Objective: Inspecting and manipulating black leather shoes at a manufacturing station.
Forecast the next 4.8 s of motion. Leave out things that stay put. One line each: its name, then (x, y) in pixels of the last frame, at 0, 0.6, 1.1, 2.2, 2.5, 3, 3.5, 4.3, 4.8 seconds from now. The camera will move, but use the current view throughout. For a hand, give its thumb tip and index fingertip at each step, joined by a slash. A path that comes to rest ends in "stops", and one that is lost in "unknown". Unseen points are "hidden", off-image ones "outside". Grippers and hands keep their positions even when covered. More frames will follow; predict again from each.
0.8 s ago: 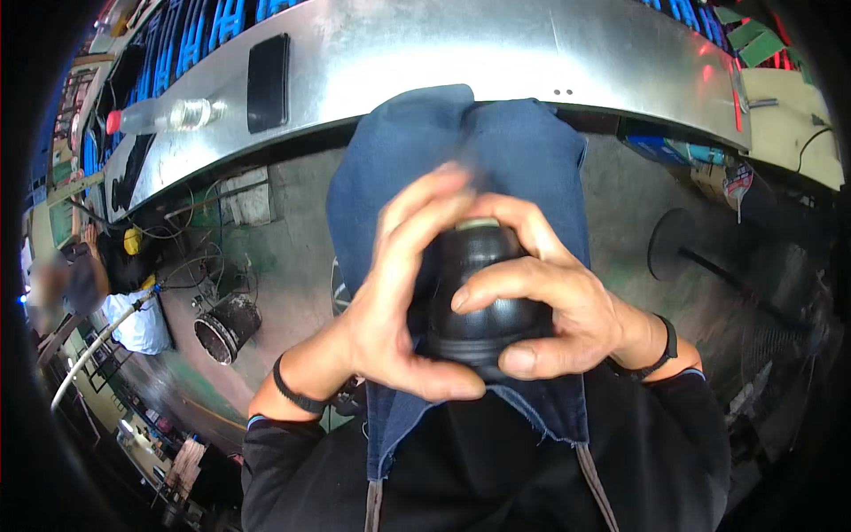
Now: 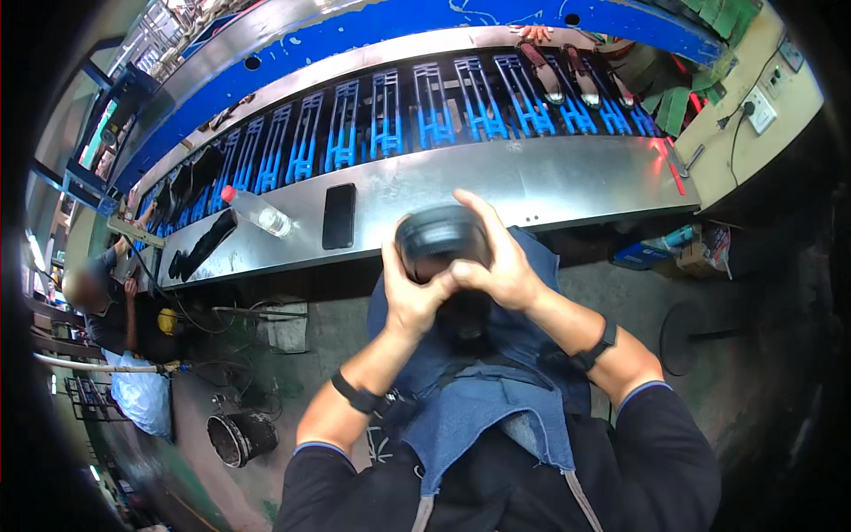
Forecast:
black leather shoe with sole on a green last: (445, 253) (477, 263) (463, 272) (414, 124) (353, 132) (345, 127) stops
black leather shoe upper on a green last: (541, 73) (541, 73) (541, 73) (541, 73) (533, 88) (577, 171) (635, 205) (557, 305) (542, 306)
black rubber shoe sole: hidden hidden hidden hidden hidden outside (447, 277) (415, 296) (422, 307)
left hand: (463, 274)/(413, 215) (484, 261)/(452, 213) (458, 254)/(422, 227) (425, 127)/(403, 120) (367, 145)/(350, 126) outside (497, 367)/(498, 352) (351, 241)/(408, 219) (348, 248)/(413, 238)
right hand: (448, 270)/(460, 190) (475, 239)/(473, 199) (476, 255)/(481, 221) (544, 101)/(555, 102) (529, 90)/(556, 87) (610, 210)/(603, 206) (630, 175)/(643, 148) (597, 311)/(551, 320) (582, 288)/(528, 295)

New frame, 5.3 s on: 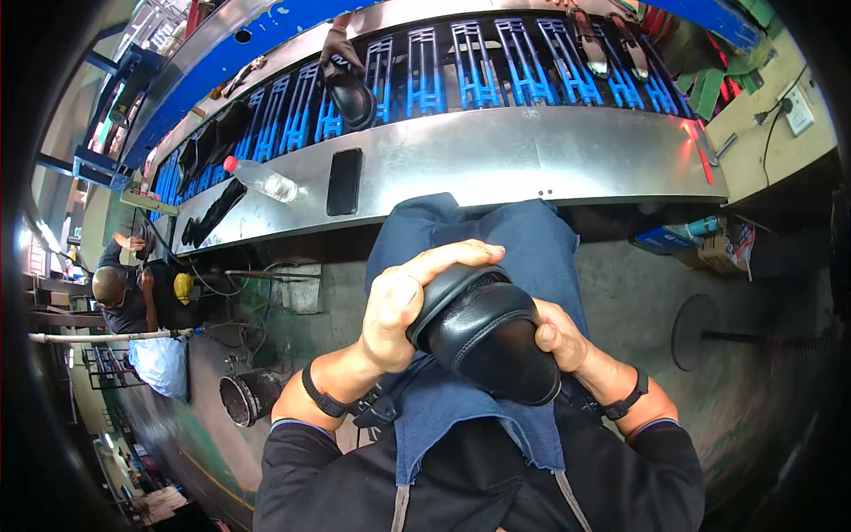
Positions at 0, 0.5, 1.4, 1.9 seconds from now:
black leather shoe upper on a green last: (495, 340) (498, 342) (528, 331) (550, 306)
black rubber shoe sole: (447, 290) (451, 292) (485, 278) (519, 241)
left hand: (399, 290)/(484, 260) (407, 291)/(487, 262) (521, 347)/(450, 233) (501, 303)/(498, 208)
right hand: (542, 330)/(485, 309) (539, 328)/(483, 309) (559, 313)/(502, 298) (579, 266)/(514, 268)

